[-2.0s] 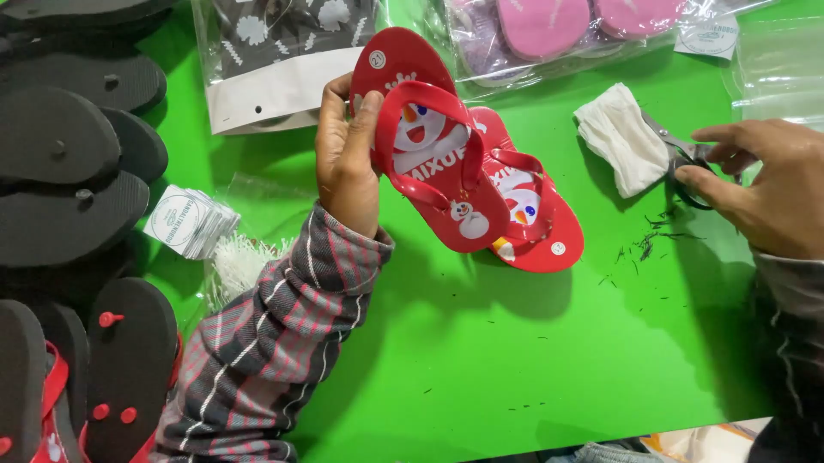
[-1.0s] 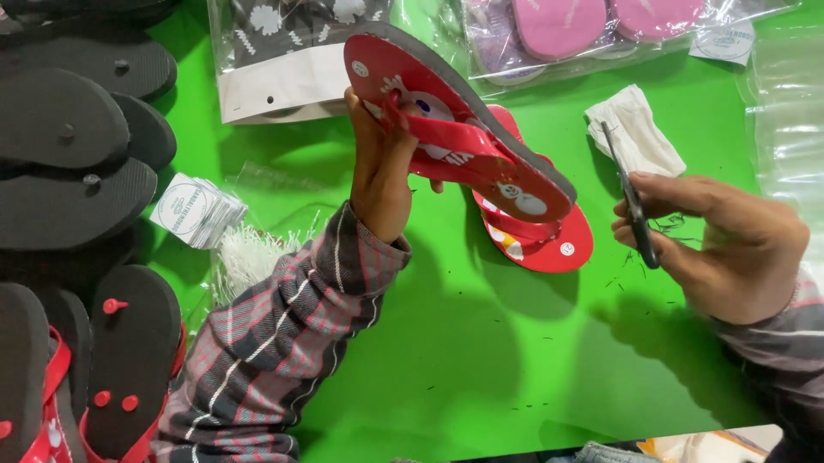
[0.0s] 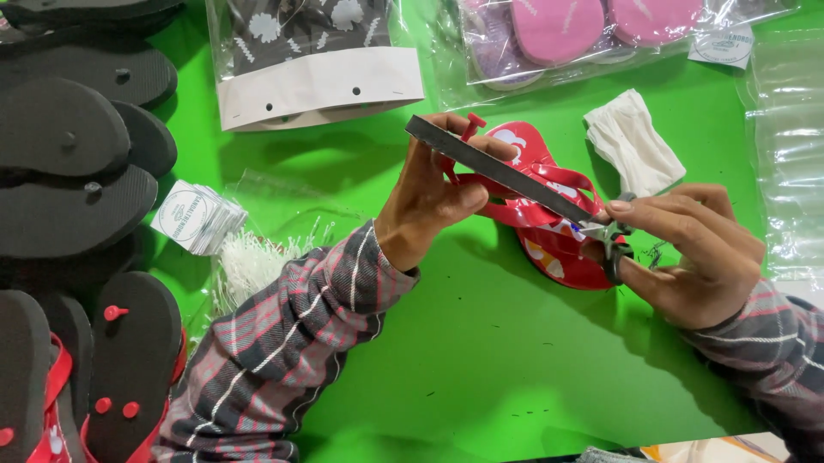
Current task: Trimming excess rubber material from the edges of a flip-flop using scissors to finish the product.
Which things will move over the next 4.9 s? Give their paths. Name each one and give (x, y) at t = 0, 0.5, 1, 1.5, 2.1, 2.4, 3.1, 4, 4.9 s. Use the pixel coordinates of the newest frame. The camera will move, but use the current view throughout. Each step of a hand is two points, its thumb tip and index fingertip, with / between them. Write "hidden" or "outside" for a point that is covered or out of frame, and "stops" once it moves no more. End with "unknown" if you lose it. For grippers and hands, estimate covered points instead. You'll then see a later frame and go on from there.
red printed flip-flop with black sole: (502, 174) (504, 173) (435, 140) (437, 144) (442, 148) (439, 146) (433, 139) (431, 140) (446, 148)
black-handled scissors: (605, 234) (612, 236) (591, 225) (587, 232) (589, 238) (583, 237) (570, 229) (581, 223) (591, 207)
left hand: (480, 192)/(468, 135) (496, 218)/(439, 92) (438, 176)/(406, 82) (441, 170)/(415, 86) (445, 172)/(423, 98) (444, 177)/(419, 93) (438, 172)/(409, 90) (459, 180)/(431, 87) (456, 181)/(472, 107)
right hand: (619, 247)/(626, 215) (626, 231)/(631, 215) (598, 242)/(613, 201) (596, 241)/(600, 214) (609, 267)/(603, 227) (593, 253)/(595, 223) (581, 258)/(583, 213) (592, 250)/(598, 213) (599, 245)/(611, 202)

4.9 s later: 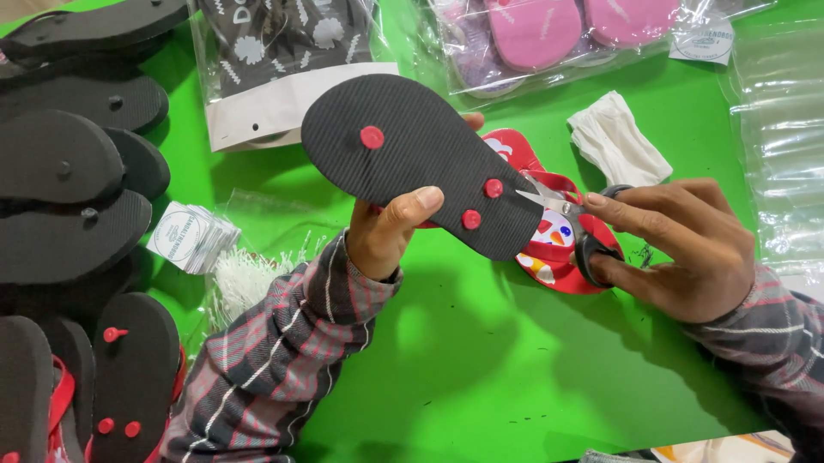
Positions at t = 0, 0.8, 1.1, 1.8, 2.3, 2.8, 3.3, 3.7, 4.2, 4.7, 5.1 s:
red printed flip-flop with black sole: (422, 162) (440, 161) (443, 176) (447, 180) (442, 154) (469, 164) (505, 185) (501, 189) (423, 146) (443, 159) (445, 163)
black-handled scissors: (575, 212) (555, 240) (554, 239) (559, 227) (571, 206) (654, 203) (621, 268) (608, 270) (578, 237) (585, 250) (585, 253)
left hand: (434, 194)/(447, 121) (447, 190)/(448, 129) (468, 208)/(412, 132) (462, 189)/(407, 147) (429, 149)/(400, 113) (436, 154)/(412, 123) (468, 188)/(430, 116) (489, 213)/(417, 121) (428, 164)/(345, 81) (434, 170)/(373, 95) (434, 170)/(380, 95)
right hand: (586, 249)/(594, 206) (568, 269)/(572, 231) (567, 268)/(569, 229) (574, 257)/(576, 219) (584, 241)/(595, 198) (607, 235)/(670, 163) (611, 284)/(630, 247) (602, 277)/(610, 243) (589, 262)/(606, 222) (595, 273)/(604, 235) (605, 279)/(607, 238)

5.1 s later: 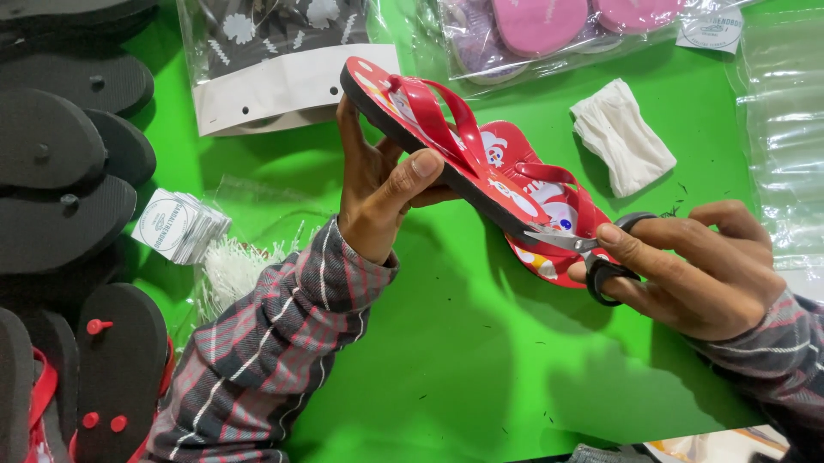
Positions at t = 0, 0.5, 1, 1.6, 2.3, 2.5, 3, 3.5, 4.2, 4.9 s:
left hand: (434, 159)/(377, 79) (430, 156)/(375, 80) (444, 166)/(377, 81) (442, 167)/(357, 73) (448, 173)/(349, 76) (446, 172)/(348, 74) (452, 183)/(346, 77) (459, 195)/(345, 77) (466, 202)/(344, 76) (463, 201)/(346, 76)
right hand: (606, 274)/(610, 232) (601, 270)/(610, 231) (572, 266)/(604, 228) (602, 274)/(607, 227) (601, 273)/(605, 230) (596, 272)/(608, 231) (594, 280)/(599, 233) (587, 285)/(594, 232) (596, 282)/(594, 235) (603, 281)/(596, 235)

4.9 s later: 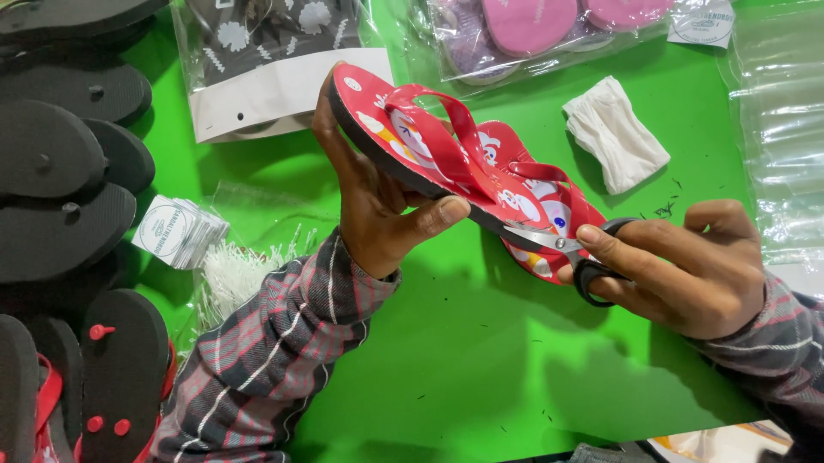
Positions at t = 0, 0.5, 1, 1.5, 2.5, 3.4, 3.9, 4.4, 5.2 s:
red printed flip-flop with black sole: (435, 152) (433, 150) (435, 153) (444, 160) (454, 165) (463, 176) (463, 176) (470, 180) (473, 187)
left hand: (454, 202)/(337, 81) (454, 201)/(334, 82) (453, 195)/(341, 83) (465, 206)/(351, 88) (473, 211)/(365, 92) (485, 222)/(383, 100) (482, 223)/(383, 101) (486, 234)/(390, 105) (492, 248)/(392, 112)
right hand: (597, 279)/(589, 233) (577, 262)/(582, 228) (594, 272)/(588, 234) (593, 275)/(581, 233) (594, 270)/(575, 233) (580, 273)/(574, 229) (585, 276)/(575, 232) stops

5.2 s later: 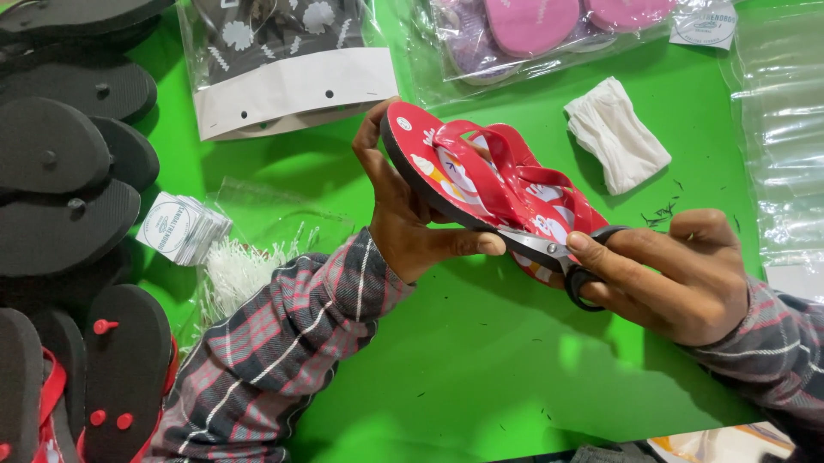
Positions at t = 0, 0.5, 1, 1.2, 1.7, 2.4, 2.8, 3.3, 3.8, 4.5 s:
red printed flip-flop with black sole: (474, 186) (478, 192) (478, 194) (482, 197) (484, 199) (489, 200) (494, 203) stops
left hand: (492, 247)/(393, 111) (503, 259)/(397, 116) (504, 262)/(403, 119) (510, 275)/(404, 124) (514, 277)/(408, 125) (518, 280)/(413, 130) (522, 284)/(417, 131) stops
right hand: (589, 279)/(578, 235) (582, 278)/(573, 241) (579, 285)/(572, 239) (577, 296)/(576, 248) (569, 294)/(571, 247) (574, 298)/(569, 244) (566, 303)/(567, 243) (579, 305)/(571, 246) (574, 305)/(571, 243) (574, 300)/(567, 242)

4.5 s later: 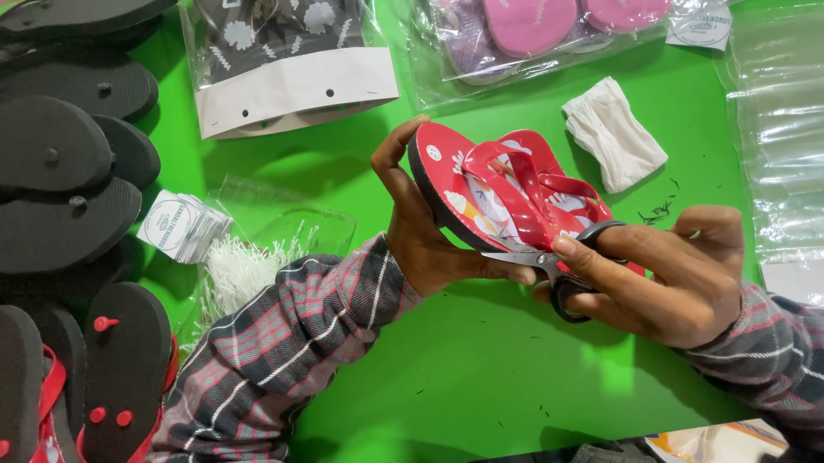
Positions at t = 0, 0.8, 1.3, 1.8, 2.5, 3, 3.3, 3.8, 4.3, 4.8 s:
red printed flip-flop with black sole: (496, 202) (502, 205) (504, 209) (507, 213) (504, 214) (486, 190) (444, 148) (446, 156) (455, 159) (456, 160)
black-handled scissors: (550, 261) (548, 262) (553, 266) (555, 270) (556, 267) (549, 247) (530, 204) (532, 175) (529, 191) (528, 197)
left hand: (523, 278)/(421, 134) (527, 284)/(426, 135) (531, 290)/(429, 139) (536, 292)/(430, 142) (538, 288)/(431, 136) (525, 260)/(394, 108) (514, 224)/(340, 57) (506, 213)/(377, 80) (510, 221)/(396, 99) (513, 229)/(402, 104)
right hand: (572, 297)/(565, 239) (569, 296)/(567, 238) (565, 308)/(570, 241) (573, 311)/(576, 248) (560, 309)/(579, 244) (559, 292)/(573, 217) (538, 244)/(552, 193) (531, 229)/(547, 173) (536, 242)/(546, 181) (540, 255)/(544, 184)

